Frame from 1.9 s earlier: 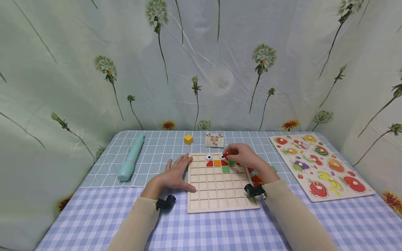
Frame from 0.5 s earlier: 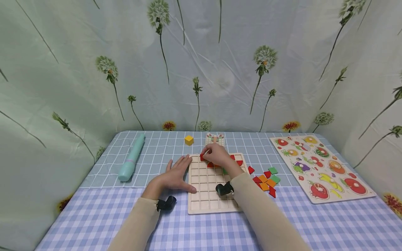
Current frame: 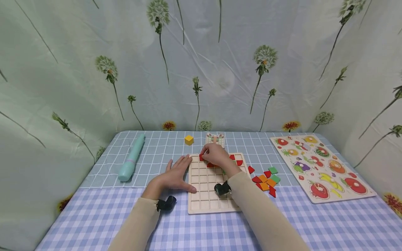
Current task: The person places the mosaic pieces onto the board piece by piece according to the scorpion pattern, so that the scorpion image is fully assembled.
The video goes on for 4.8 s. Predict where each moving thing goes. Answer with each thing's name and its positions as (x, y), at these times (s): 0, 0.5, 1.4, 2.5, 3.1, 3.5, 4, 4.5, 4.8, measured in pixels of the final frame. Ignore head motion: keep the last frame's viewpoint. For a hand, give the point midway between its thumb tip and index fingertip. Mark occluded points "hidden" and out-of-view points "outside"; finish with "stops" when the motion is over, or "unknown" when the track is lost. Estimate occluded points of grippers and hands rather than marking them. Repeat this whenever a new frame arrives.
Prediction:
red quarter-circle mosaic piece: (251, 170) (251, 170) (251, 170) (251, 170) (251, 170) (251, 169) (250, 168) (250, 165) (246, 163)
right hand: (200, 157) (200, 158) (200, 157) (228, 160) (246, 168) (249, 170) (248, 169) (246, 164) (244, 161)

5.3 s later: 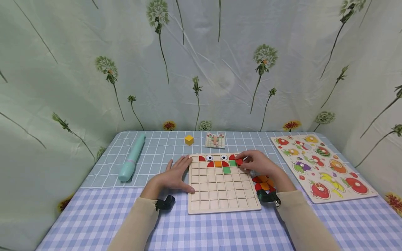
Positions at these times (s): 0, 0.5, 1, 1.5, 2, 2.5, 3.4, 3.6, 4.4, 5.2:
red quarter-circle mosaic piece: (239, 162) (228, 161) (217, 161) (207, 163) (198, 164) stops
right hand: (236, 164) (225, 163) (214, 163) (204, 166) (196, 166) (194, 167) (195, 165) (195, 165) (202, 161) (222, 165)

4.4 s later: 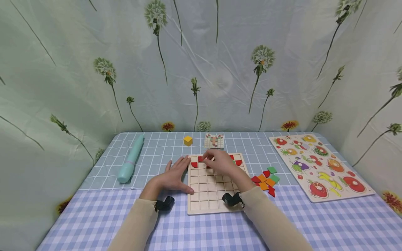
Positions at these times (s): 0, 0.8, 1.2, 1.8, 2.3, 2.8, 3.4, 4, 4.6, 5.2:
green square mosaic piece: (272, 170) (272, 170) (272, 170) hidden hidden (272, 169) (269, 168) (262, 164) (253, 161) (242, 159)
right hand: (201, 161) (221, 166) (231, 169) (250, 171) (262, 170) (268, 171) (266, 169) (259, 165) (251, 162) (240, 160)

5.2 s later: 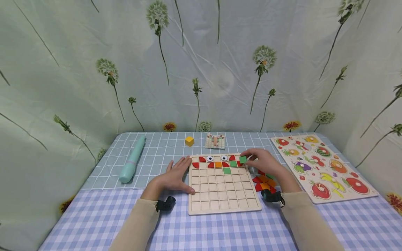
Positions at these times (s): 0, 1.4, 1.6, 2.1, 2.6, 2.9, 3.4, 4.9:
green square mosaic piece: (243, 160) (222, 161) (218, 163) (213, 163) (207, 164) (204, 165) stops
right hand: (241, 161) (220, 162) (217, 163) (211, 165) (205, 165) (204, 166) (202, 166) (211, 167)

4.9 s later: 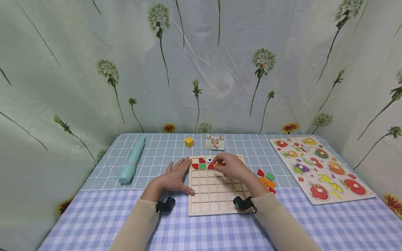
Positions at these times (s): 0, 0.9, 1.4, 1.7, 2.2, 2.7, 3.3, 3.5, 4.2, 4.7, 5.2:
orange square mosaic piece: (263, 180) (263, 180) (263, 180) (263, 180) (263, 180) (263, 178) (260, 172) (258, 169) (253, 166) (244, 165) (234, 165)
right hand: (211, 168) (241, 169) (253, 173) (258, 174) (260, 178) (261, 180) (257, 171) (255, 168) (250, 167) (243, 167) (231, 168)

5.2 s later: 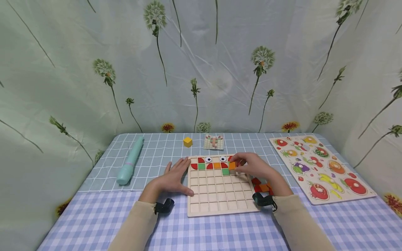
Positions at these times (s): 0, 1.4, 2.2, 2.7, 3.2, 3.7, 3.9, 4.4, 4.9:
orange square mosaic piece: (232, 165) (219, 171) stops
right hand: (230, 168) (218, 172) (220, 174) (231, 168) (247, 169) (260, 173) (263, 174) (267, 180) (268, 179)

